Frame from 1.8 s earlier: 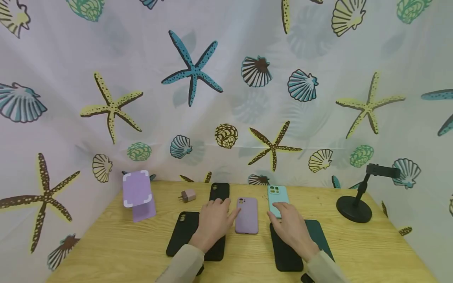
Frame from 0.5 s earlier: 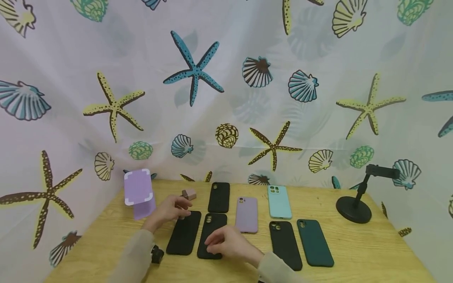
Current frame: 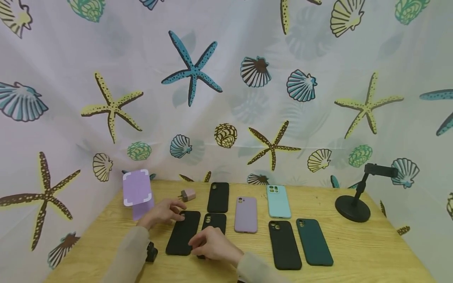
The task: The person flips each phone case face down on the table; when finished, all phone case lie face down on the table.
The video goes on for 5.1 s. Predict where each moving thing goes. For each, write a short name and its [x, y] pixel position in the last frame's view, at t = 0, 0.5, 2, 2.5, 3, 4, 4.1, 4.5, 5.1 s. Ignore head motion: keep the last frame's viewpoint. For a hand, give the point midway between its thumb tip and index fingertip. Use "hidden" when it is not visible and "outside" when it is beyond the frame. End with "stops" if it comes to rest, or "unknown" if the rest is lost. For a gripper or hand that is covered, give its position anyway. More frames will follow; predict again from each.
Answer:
left hand: [178, 206] [179, 208] [176, 195] [179, 195] [182, 193] [182, 200] [180, 201] [176, 206] [173, 205]
right hand: [182, 238] [180, 239] [177, 229] [174, 220] [173, 220] [177, 233] stops

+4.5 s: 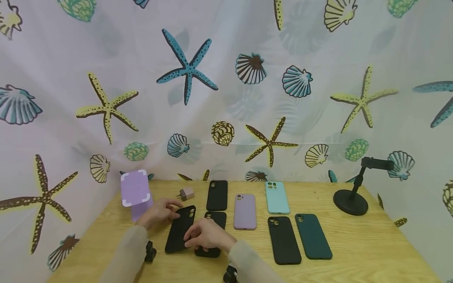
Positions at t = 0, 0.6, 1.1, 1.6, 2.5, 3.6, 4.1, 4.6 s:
black phone case: [217, 220] [217, 220] [217, 220] [217, 220] [217, 220] [210, 235] [209, 233] [207, 231]
left hand: [175, 205] [172, 204] [172, 205] [174, 200] [197, 204] [200, 207] [199, 201] [198, 198]
right hand: [178, 232] [175, 234] [177, 235] [182, 231] [205, 237] [206, 237] [207, 235] [204, 232]

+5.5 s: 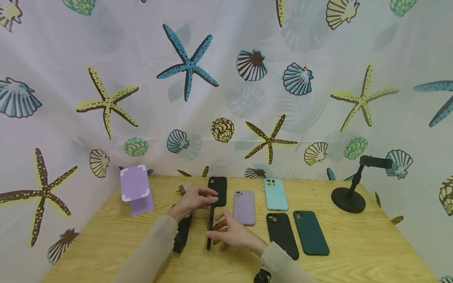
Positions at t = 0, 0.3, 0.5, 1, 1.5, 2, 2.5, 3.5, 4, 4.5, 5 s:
left hand: [207, 190] [208, 191] [209, 192] [208, 196] [199, 199] [196, 200] [195, 200] [198, 187] [197, 190] [195, 187] [199, 182]
right hand: [202, 216] [199, 216] [200, 220] [204, 226] [205, 231] [204, 233] [204, 233] [213, 197] [213, 195] stops

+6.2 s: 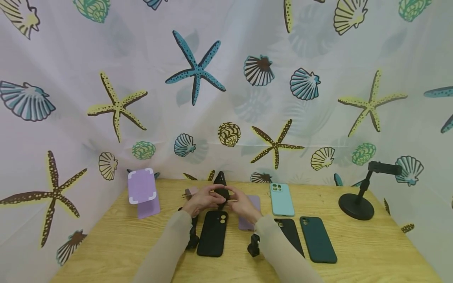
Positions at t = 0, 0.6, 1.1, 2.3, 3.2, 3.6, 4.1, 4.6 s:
left hand: [213, 187] [212, 195] [209, 197] [208, 197] [223, 201] [228, 203] stops
right hand: [216, 189] [217, 191] [217, 193] [218, 198] [245, 205] [246, 210] stops

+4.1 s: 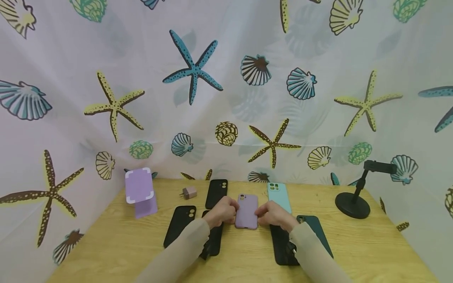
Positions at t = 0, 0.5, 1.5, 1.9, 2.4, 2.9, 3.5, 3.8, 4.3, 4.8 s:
left hand: [224, 203] [227, 201] [232, 195] [235, 197] [236, 202] [236, 204] [232, 214] stops
right hand: [242, 210] [241, 210] [234, 201] [235, 198] [236, 195] [238, 197] [240, 203] [240, 205] stops

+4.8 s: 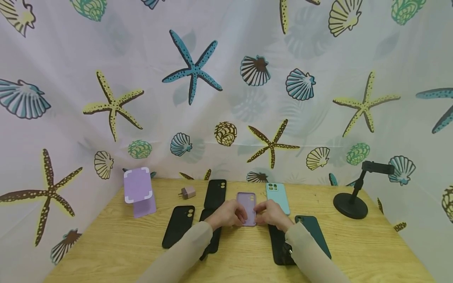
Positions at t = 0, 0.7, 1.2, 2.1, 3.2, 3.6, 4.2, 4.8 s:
black phone case: [280, 243] [280, 243] [280, 243] [281, 240] [277, 237] [276, 235] [278, 233] [281, 234]
left hand: [230, 214] [237, 210] [248, 217] [254, 225] [255, 215] [254, 208] [257, 206] [261, 207]
right hand: [240, 207] [251, 204] [266, 215] [270, 225] [262, 224] [260, 221] [260, 220] [264, 217]

